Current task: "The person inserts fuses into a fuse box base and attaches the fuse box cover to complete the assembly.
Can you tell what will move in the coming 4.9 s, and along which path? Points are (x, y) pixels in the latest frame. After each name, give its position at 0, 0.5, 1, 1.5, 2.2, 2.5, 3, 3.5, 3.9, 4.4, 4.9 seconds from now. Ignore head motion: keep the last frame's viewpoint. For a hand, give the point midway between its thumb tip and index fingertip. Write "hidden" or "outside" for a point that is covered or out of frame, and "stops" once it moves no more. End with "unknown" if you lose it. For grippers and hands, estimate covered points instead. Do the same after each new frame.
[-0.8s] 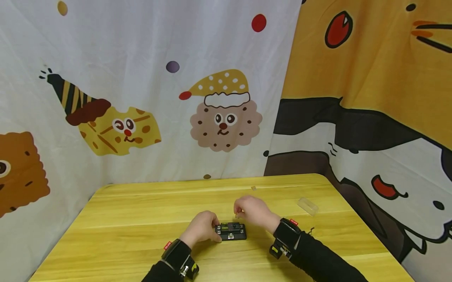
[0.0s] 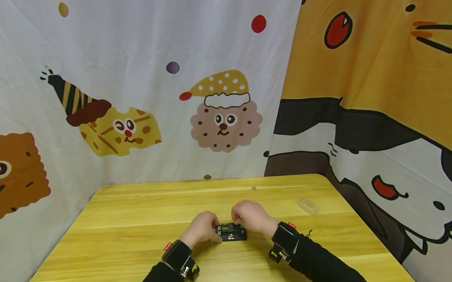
right hand: (237, 223) (237, 224) (236, 224) (237, 225) (236, 226) (237, 225) (236, 226) (241, 210) (253, 193) (257, 189) (255, 187)

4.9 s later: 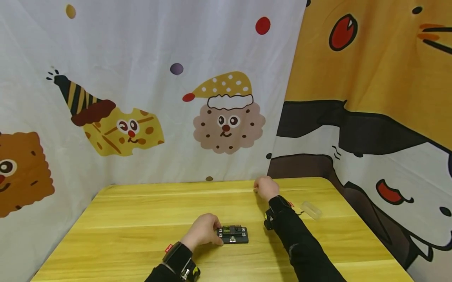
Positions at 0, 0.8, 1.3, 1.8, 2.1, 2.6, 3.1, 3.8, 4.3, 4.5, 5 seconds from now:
small amber blade fuse: hidden hidden hidden hidden (254, 194) (251, 197) (248, 205) (242, 217) (240, 224) (239, 227) (238, 230)
right hand: (257, 189) (259, 191) (261, 192) (260, 193) (258, 194) (255, 196) (252, 202) (246, 215) (243, 223) (242, 226) (241, 230)

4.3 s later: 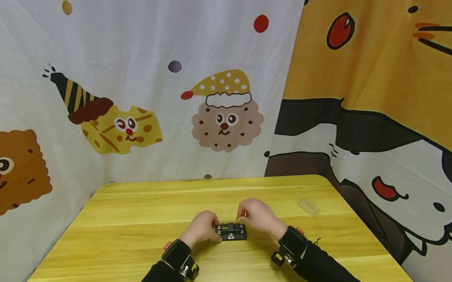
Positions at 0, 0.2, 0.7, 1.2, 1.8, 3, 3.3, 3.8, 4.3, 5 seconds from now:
right hand: (241, 220) (241, 223) (239, 227) (239, 229) (239, 230) (239, 231) (239, 231) (238, 232) (239, 232) (245, 224)

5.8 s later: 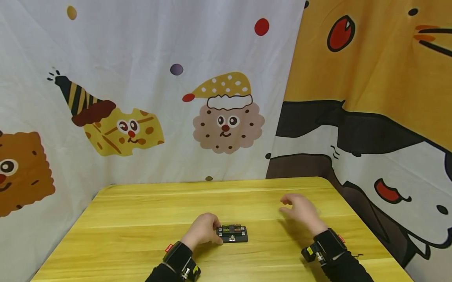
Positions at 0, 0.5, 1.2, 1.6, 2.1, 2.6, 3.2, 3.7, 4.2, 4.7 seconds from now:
clear plastic fuse box cover: (317, 212) (313, 211) (308, 209) (309, 208) (289, 208) (267, 208) (248, 211) (237, 214) (231, 224) (231, 226)
right hand: (284, 207) (299, 203) (309, 203) (313, 207) (293, 207) (271, 205) (251, 210) (238, 217) (233, 224) (233, 227)

